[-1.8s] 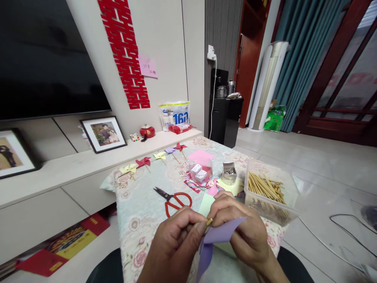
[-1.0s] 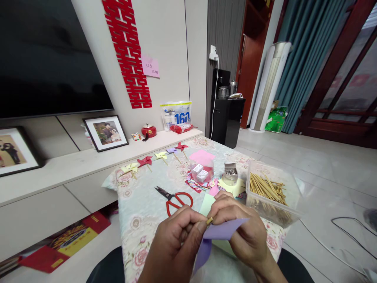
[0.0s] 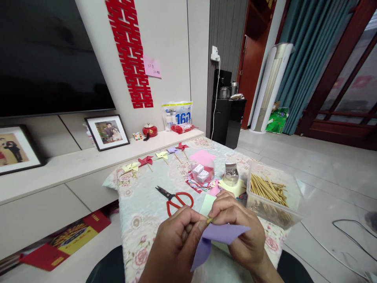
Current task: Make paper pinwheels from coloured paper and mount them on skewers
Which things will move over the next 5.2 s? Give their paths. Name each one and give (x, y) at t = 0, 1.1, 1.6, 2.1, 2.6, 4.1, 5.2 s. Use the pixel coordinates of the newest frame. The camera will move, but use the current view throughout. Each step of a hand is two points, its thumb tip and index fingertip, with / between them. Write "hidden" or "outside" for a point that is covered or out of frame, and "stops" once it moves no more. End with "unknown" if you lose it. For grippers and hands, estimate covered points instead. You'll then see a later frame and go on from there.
purple paper pinwheel on a skewer: (214, 235) (214, 233) (208, 227) (213, 248) (201, 234) (194, 212) (189, 208)
left hand: (207, 219)/(207, 236) (208, 220)/(212, 236) (200, 231)/(206, 226) (194, 240)/(204, 239) (189, 233)/(199, 234) (199, 208)/(197, 210) unknown
right hand: (217, 220)/(214, 231) (223, 218)/(220, 225) (216, 220)/(212, 224) (221, 242)/(211, 242) (212, 231)/(207, 233) (208, 202)/(199, 204) (203, 202)/(201, 209)

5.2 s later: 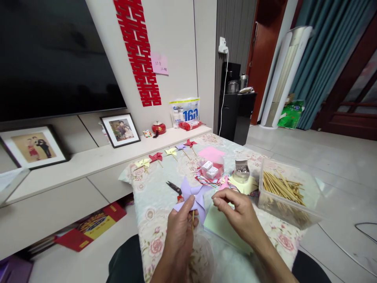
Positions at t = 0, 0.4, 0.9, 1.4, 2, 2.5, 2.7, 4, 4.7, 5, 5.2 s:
purple paper pinwheel on a skewer: (200, 202) (199, 201) (198, 199) (190, 193) (192, 195) (190, 196) (190, 197) (179, 210) (189, 193) (186, 195) (180, 193)
right hand: (214, 197)/(213, 204) (206, 200)/(207, 206) (208, 197)/(208, 205) (190, 236)/(197, 241) (190, 236)/(197, 242) (187, 241)/(197, 244) (189, 238)/(198, 243) (190, 247)/(197, 252) (194, 227)/(198, 237) (193, 229)/(196, 239) (192, 232)/(196, 237)

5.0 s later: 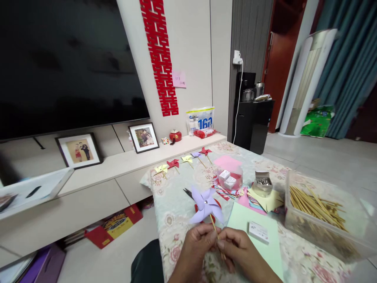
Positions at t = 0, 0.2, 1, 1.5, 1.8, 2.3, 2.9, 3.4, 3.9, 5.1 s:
purple paper pinwheel on a skewer: (206, 204) (200, 201) (186, 160) (173, 161) (167, 164) stops
left hand: (218, 232)/(221, 236) (214, 224)/(214, 232) (182, 194)/(183, 191) (181, 197)/(182, 192) (181, 196)/(180, 192) (181, 196)/(180, 193) (181, 196)/(180, 192) (178, 196)/(178, 192) (178, 197)/(179, 192) (242, 216)/(247, 209)
right hand: (216, 241)/(218, 252) (215, 244)/(217, 250) (192, 181)/(197, 184) (179, 172)/(181, 172) (171, 173)/(173, 172) (171, 176)/(173, 175) (170, 176)/(173, 176) (170, 179)/(168, 180) (196, 257)/(194, 263) outside

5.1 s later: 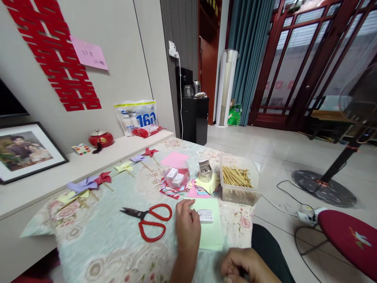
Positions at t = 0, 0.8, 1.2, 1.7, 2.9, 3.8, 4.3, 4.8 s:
left hand: (191, 212)/(195, 202) (190, 215)/(197, 208) (190, 214)/(197, 207) (193, 195)/(200, 192) (198, 196)/(206, 193) (200, 200)/(212, 195) (200, 199)/(212, 194) (200, 199)/(212, 191)
right hand: outside (225, 212)/(220, 214) (214, 177)/(209, 174) (206, 173)/(208, 171) (204, 176)/(206, 173) (205, 175)/(207, 172) (209, 172)/(206, 171) (209, 173)/(206, 172)

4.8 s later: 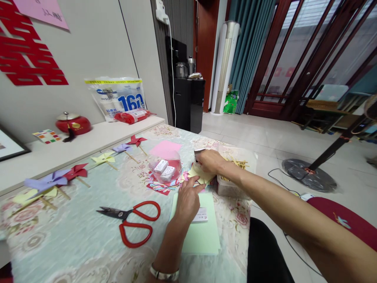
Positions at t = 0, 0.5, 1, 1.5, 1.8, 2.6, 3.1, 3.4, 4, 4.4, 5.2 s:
yellow paper square: (201, 174) (200, 173) (200, 169) (185, 166) (184, 166) (187, 181) (169, 198) (168, 202) (166, 204) (165, 213) (165, 214)
left hand: (193, 194)/(206, 185) (195, 194)/(209, 181) (188, 184)/(196, 176) (166, 179)/(167, 170) (165, 179)/(166, 169) (155, 200)/(163, 183) (164, 210)/(163, 197) (167, 209)/(166, 201) (166, 210)/(165, 202) (166, 213)/(168, 207) (163, 215)/(154, 202)
right hand: (204, 165)/(201, 164) (204, 164)/(201, 164) (200, 160)/(201, 156) (201, 164)/(203, 160) (203, 166)/(202, 165) (191, 187)/(188, 172) (166, 207)/(169, 196) (173, 202)/(172, 193) (176, 209)/(170, 202) (171, 211)/(167, 206) (172, 210)/(169, 214)

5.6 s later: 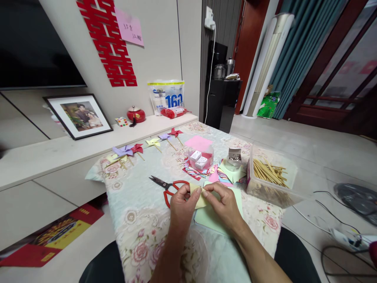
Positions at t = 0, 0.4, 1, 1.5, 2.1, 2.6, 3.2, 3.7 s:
yellow paper square: (199, 196) (200, 196) (204, 199) (202, 194) (204, 189) (204, 194) (195, 195) (194, 193)
left hand: (200, 189)/(199, 192) (208, 193)/(203, 191) (205, 193)/(202, 187) (210, 195)/(205, 193) (211, 196)/(207, 191) (209, 198)/(207, 194) (199, 190)/(197, 193) (199, 188)/(197, 190)
right hand: (204, 191)/(203, 195) (206, 190)/(205, 196) (211, 193)/(208, 191) (208, 195)/(207, 197) (209, 190)/(212, 187) (213, 188)/(213, 191) (206, 199)/(195, 198) (203, 194)/(203, 197)

